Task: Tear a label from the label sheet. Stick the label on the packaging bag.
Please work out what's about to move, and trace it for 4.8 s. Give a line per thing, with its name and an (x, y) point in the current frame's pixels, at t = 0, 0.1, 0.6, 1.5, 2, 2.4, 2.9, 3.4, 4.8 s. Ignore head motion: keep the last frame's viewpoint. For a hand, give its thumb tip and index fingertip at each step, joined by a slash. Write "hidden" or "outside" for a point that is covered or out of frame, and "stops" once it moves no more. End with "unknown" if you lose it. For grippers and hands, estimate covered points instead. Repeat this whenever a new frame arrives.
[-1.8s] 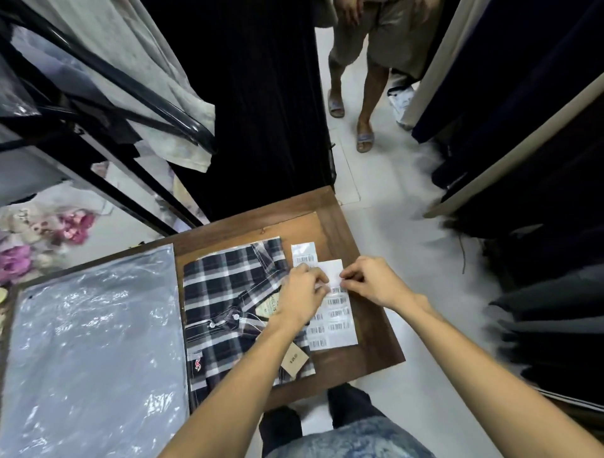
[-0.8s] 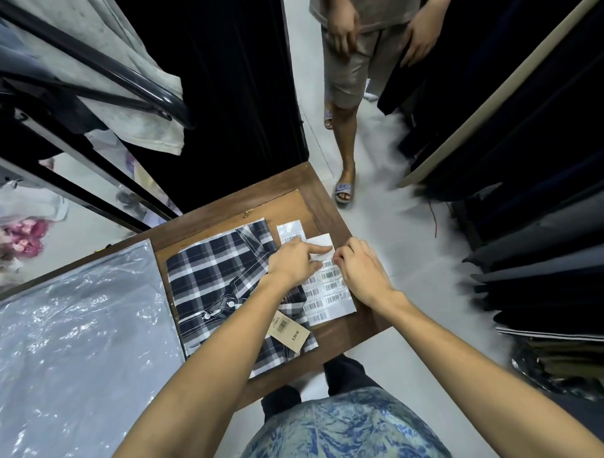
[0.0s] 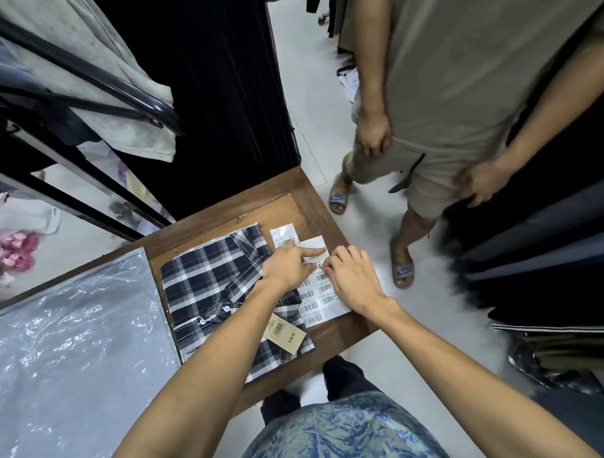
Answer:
small white barcode label: (321, 270) (320, 271) (316, 271) (311, 246) (223, 244) (113, 279) outside outside outside
left hand: (316, 264)/(323, 249) (316, 263)/(324, 249) (304, 268)/(325, 250) (295, 241)/(299, 234) (211, 245)/(218, 238) (93, 296)/(97, 280) outside outside outside
right hand: (326, 266)/(330, 265) (326, 268)/(329, 268) (322, 273)/(324, 272) (322, 249)/(319, 254) (229, 242)/(232, 238) (121, 272)/(119, 270) outside outside outside/(1, 314)

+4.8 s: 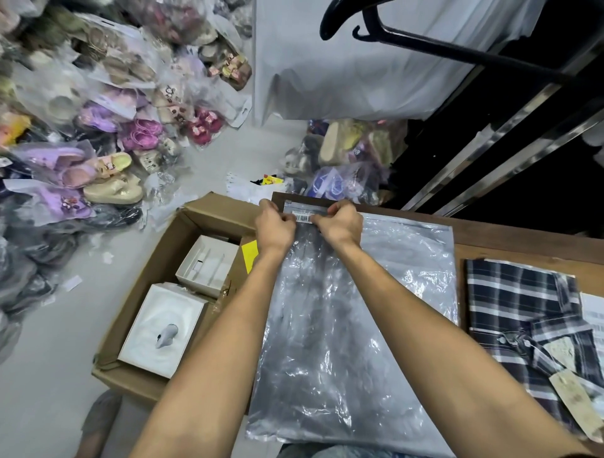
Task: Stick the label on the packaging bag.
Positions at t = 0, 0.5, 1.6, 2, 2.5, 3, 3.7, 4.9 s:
left hand: (288, 217)/(276, 213) (291, 218)/(284, 215) (298, 216)/(293, 213) (299, 216)/(294, 212) (299, 217)/(296, 212) (287, 223)/(291, 211) stops
right hand: (311, 214)/(327, 212) (312, 216)/(327, 217) (319, 219)/(308, 212) (327, 223)/(321, 217) (324, 230)/(322, 227) (308, 228)/(300, 215) (326, 232)/(316, 221) (348, 232)/(342, 218)

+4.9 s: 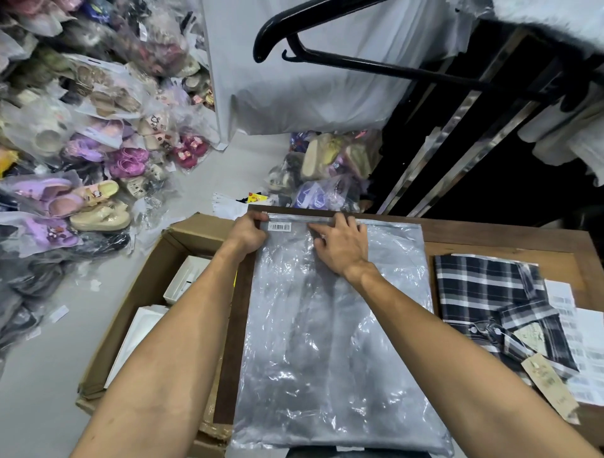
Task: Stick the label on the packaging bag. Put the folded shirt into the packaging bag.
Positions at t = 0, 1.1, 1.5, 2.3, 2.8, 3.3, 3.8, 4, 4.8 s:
small white barcode label: (279, 227) (279, 227) (318, 210) (446, 262) (508, 295) stops
clear gray plastic packaging bag: (340, 321) (343, 328) (312, 323) (322, 315) (322, 333) (322, 333) (320, 331) (316, 329) (338, 343)
folded plaid shirt: (500, 326) (500, 326) (500, 326) (500, 326) (500, 326) (496, 344) (501, 350) (491, 344) (497, 344)
left hand: (263, 229)/(267, 220) (415, 321)/(400, 288) (371, 346)/(375, 308) (406, 323)/(377, 281) (413, 323)/(387, 306) (417, 332)/(400, 334) (402, 334)/(404, 336) (396, 329)/(391, 331) (413, 317)/(398, 323)
right hand: (320, 236)/(315, 224) (480, 355)/(462, 308) (477, 355)/(460, 307) (465, 356)/(454, 308) (469, 366)/(440, 320) (456, 390)/(434, 365) (438, 334)/(425, 316) (414, 320)/(413, 316) (399, 326)/(403, 308)

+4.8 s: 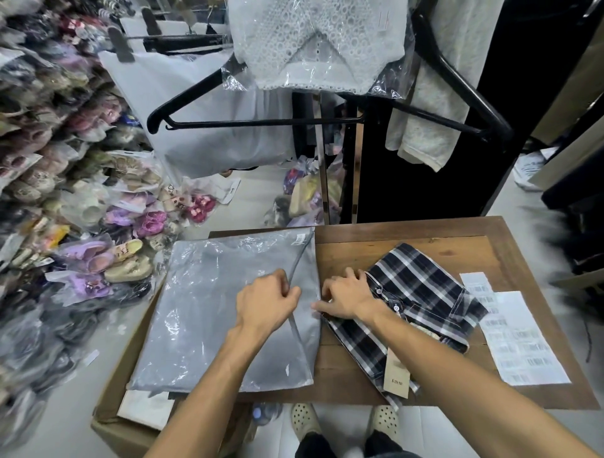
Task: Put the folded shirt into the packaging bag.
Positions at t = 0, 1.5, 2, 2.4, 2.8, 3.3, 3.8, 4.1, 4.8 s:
clear gray plastic packaging bag: (231, 307) (248, 313) (252, 317) (251, 314) (251, 313) (247, 318) (244, 316) (243, 315) (248, 322)
folded plaid shirt: (401, 316) (381, 299) (378, 305) (379, 305) (379, 318) (378, 317) (372, 315) (367, 319) (344, 326)
left hand: (294, 286)/(283, 292) (314, 301)/(309, 309) (311, 299)/(307, 306) (316, 298)/(314, 307) (322, 303)/(317, 312) (322, 306)/(319, 314) (320, 305)/(318, 313) (323, 305)/(322, 312) (336, 304)/(334, 312)
right hand: (312, 307)/(325, 297) (335, 306)/(332, 301) (320, 314)/(316, 307) (364, 256)/(369, 250) (359, 282)/(361, 265) (396, 275)/(397, 267) (404, 299)/(405, 294) (400, 303)/(396, 299) (383, 307)/(379, 293)

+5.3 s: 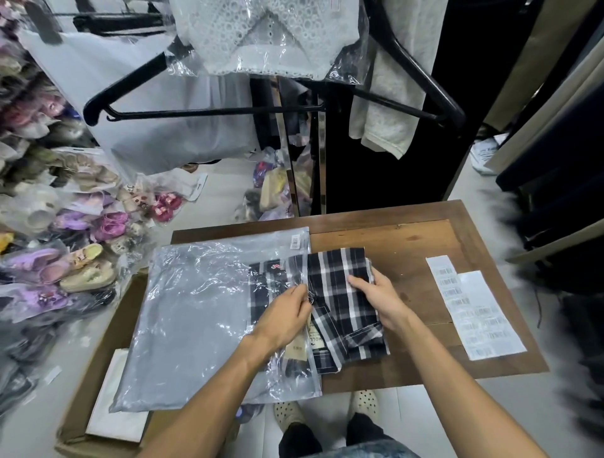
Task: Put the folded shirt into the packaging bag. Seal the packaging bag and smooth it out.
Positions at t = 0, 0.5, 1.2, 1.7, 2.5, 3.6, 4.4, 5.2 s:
clear gray plastic packaging bag: (223, 318) (226, 316) (228, 316) (227, 314) (231, 312) stops
folded plaid shirt: (316, 309) (306, 312) (253, 319) (231, 321) (213, 321) (209, 313) stops
left hand: (307, 297)/(304, 307) (311, 298)/(309, 307) (314, 302)/(312, 308) (313, 303)/(311, 306) (315, 308)/(317, 304) (300, 244)/(310, 236) (304, 248)/(308, 233) (305, 248)/(308, 231)
right hand: (347, 279)/(346, 270) (361, 294)/(360, 283) (349, 269)/(325, 285) (332, 273)/(291, 302) (328, 257)/(300, 276) (311, 234)/(314, 243) (311, 234)/(311, 240) (315, 248)/(315, 250)

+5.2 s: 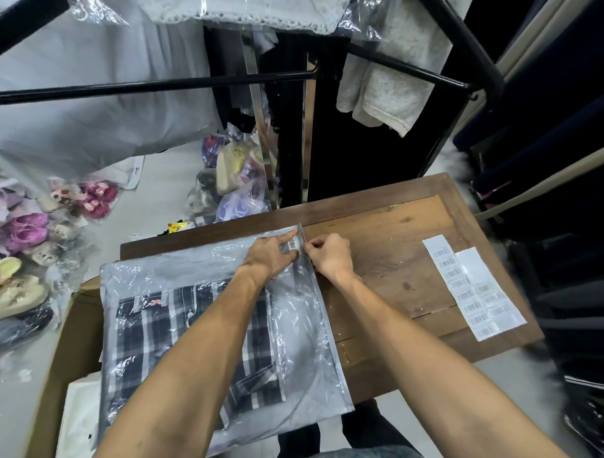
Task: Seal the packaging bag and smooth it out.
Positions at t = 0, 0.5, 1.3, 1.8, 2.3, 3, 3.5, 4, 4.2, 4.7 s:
small white barcode label: (293, 245) (293, 245) (293, 245) (293, 245) (293, 245) (293, 245) (293, 245) (301, 231) (274, 220) (234, 242)
clear gray plastic packaging bag: (217, 335) (216, 337) (219, 342) (221, 344) (224, 343) (226, 328) (228, 325) (235, 319) (253, 332) (316, 320)
folded plaid shirt: (189, 349) (189, 349) (189, 349) (189, 349) (189, 349) (189, 349) (204, 336) (210, 327) (248, 350) (322, 324)
left hand: (296, 248)/(295, 225) (307, 257)/(296, 227) (321, 334)/(308, 277) (322, 333)/(309, 274) (329, 350)/(311, 287) (330, 335)/(314, 277) (296, 303)/(292, 267) (257, 294)/(279, 270) (253, 289)/(278, 261) (296, 314)/(277, 282)
right hand: (306, 245)/(306, 247) (316, 278)/(313, 280) (315, 285)/(318, 290) (327, 303)/(324, 304) (327, 312)/(332, 326) (356, 369)/(366, 383) (318, 348)/(316, 332) (238, 349)/(245, 338) (261, 330)/(274, 323) (329, 304)/(326, 276)

